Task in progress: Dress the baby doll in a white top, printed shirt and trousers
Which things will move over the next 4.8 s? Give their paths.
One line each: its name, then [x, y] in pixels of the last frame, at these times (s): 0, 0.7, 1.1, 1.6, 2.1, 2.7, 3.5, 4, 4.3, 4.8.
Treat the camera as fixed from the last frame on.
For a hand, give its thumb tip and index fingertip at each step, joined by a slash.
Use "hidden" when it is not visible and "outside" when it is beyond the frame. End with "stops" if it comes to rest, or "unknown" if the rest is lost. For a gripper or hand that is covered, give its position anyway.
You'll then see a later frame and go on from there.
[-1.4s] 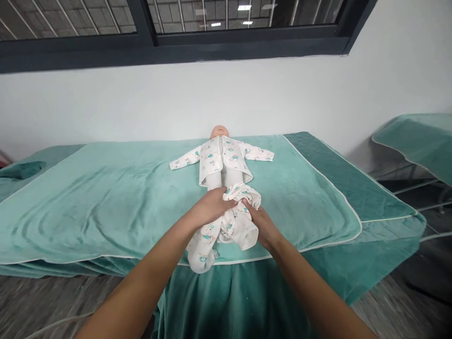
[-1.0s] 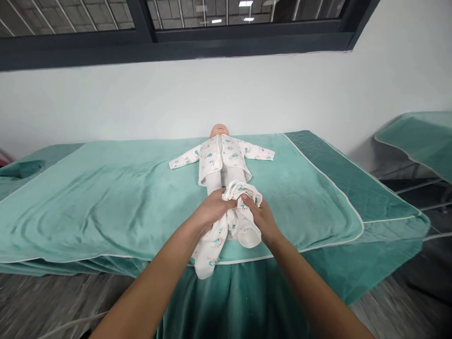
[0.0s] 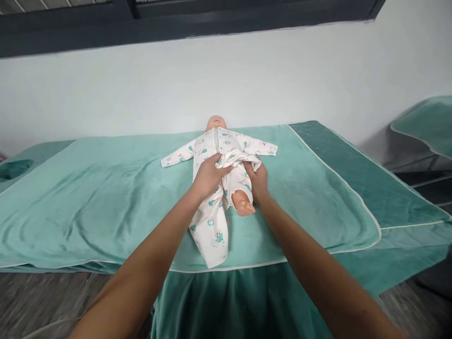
printed baby trousers: [223, 196] [215, 197] [217, 202] [214, 201] [215, 204] [228, 223] [220, 219] [215, 205] [216, 210] [215, 215]
baby doll: [222, 158] [217, 168] stops
left hand: [235, 164]/[232, 163] [221, 157]/[215, 160] [220, 183]/[221, 180] [215, 164]/[219, 165] [207, 178]/[211, 180] [212, 224]/[217, 219] [195, 210]/[195, 211] [193, 181]/[195, 179] [194, 187]/[195, 184] [204, 219]/[205, 231]
right hand: [244, 159]/[245, 162] [205, 183]/[210, 175] [220, 171]/[222, 169] [213, 180]/[211, 176] [212, 183]/[212, 184] [219, 195]/[218, 195] [213, 199]/[217, 197] [217, 188]/[218, 189] [217, 191]/[217, 190] [218, 202]/[221, 201]

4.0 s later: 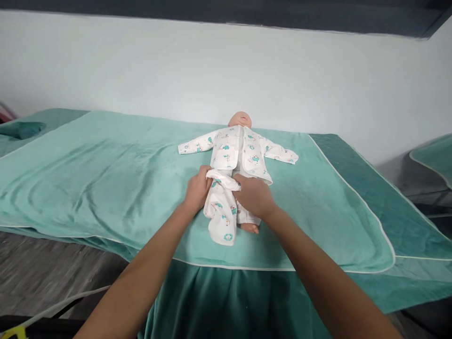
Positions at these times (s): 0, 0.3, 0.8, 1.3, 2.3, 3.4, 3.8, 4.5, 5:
printed baby trousers: [229, 203] [230, 208] [230, 213] [227, 209] [233, 208] [228, 201] [228, 200] [228, 201] [225, 198]
left hand: [210, 175]/[212, 173] [210, 181]/[211, 178] [221, 216]/[218, 228] [212, 201]/[210, 210] [217, 195]/[214, 210] [221, 207]/[218, 220] [210, 188]/[206, 201] [206, 190]/[206, 197] [212, 213]/[213, 216]
right hand: [234, 187]/[234, 187] [233, 189]/[232, 188] [233, 201]/[236, 200] [231, 197]/[232, 195] [238, 199]/[237, 199] [234, 183]/[233, 188] [231, 188]/[234, 188] [231, 190]/[230, 187] [233, 186]/[232, 184]

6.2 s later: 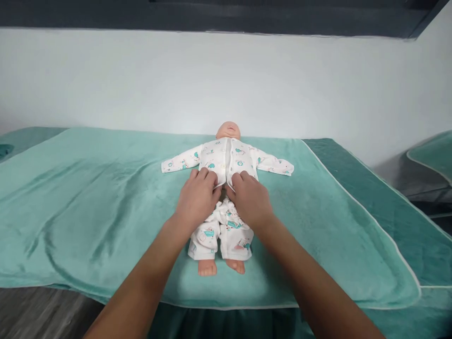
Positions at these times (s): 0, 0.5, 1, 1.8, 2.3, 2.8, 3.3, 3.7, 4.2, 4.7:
printed baby trousers: [222, 226] [222, 226] [222, 226] [222, 226] [222, 226] [222, 226] [222, 226] [220, 231] [222, 230] [221, 210]
printed baby shirt: [228, 161] [226, 172] [226, 172] [229, 174] [228, 174] [227, 172] [226, 167] stops
left hand: [218, 186]/[217, 187] [164, 174]/[161, 180] [159, 185]/[157, 187] [188, 147]/[188, 151] [191, 150]/[189, 153] [180, 151]/[183, 148] [202, 191]/[199, 191] [198, 216]/[195, 215] [198, 214]/[193, 214] [201, 175]/[196, 178]
right hand: [228, 186]/[231, 187] [289, 180]/[291, 187] [297, 189]/[298, 195] [252, 151]/[245, 147] [253, 155]/[248, 148] [253, 153]/[250, 147] [245, 191]/[252, 204] [249, 219]/[254, 212] [251, 216]/[254, 218] [251, 180]/[255, 184]

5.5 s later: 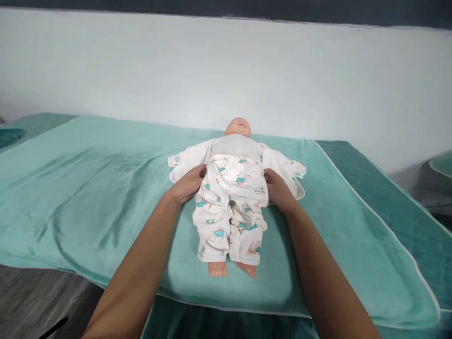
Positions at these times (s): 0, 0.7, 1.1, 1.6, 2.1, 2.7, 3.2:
left hand: [217, 182]/[218, 171] [211, 165]/[209, 167] [213, 165]/[211, 163] [212, 161]/[208, 161] [213, 155]/[210, 155] [219, 141]/[214, 144] [228, 141]/[222, 145]
right hand: [251, 182]/[258, 176] [254, 168]/[251, 168] [257, 167]/[256, 166] [256, 168]/[256, 169] [260, 165]/[261, 165] [255, 150]/[259, 156] [249, 146]/[254, 153]

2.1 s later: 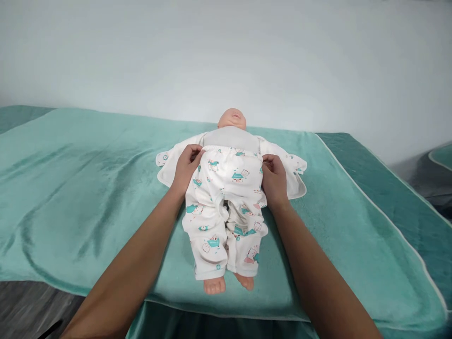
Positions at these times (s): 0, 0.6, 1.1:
left hand: [205, 150]/[203, 150] [212, 134]/[207, 137] [222, 133]/[216, 138]
right hand: [258, 160]/[260, 160] [252, 144]/[257, 150] [245, 139]/[251, 147]

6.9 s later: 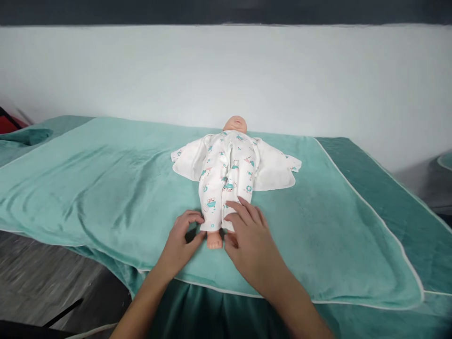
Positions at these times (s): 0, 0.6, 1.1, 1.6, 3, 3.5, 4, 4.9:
printed baby trousers: [227, 179] [230, 183] [228, 184] [229, 187] [233, 188] [237, 187] [238, 192] [238, 192]
left hand: [202, 230]/[204, 223] [193, 240]/[193, 237] [213, 240]/[221, 227] [222, 240]/[230, 237] [222, 185]/[224, 173] [221, 180]/[221, 177] [214, 189]/[216, 195] [197, 177]/[203, 176]
right hand: [232, 232]/[223, 225] [223, 238]/[218, 244] [247, 242]/[246, 228] [251, 248]/[249, 252] [251, 193]/[247, 188] [257, 188]/[253, 190] [267, 196]/[262, 200] [291, 156]/[293, 156]

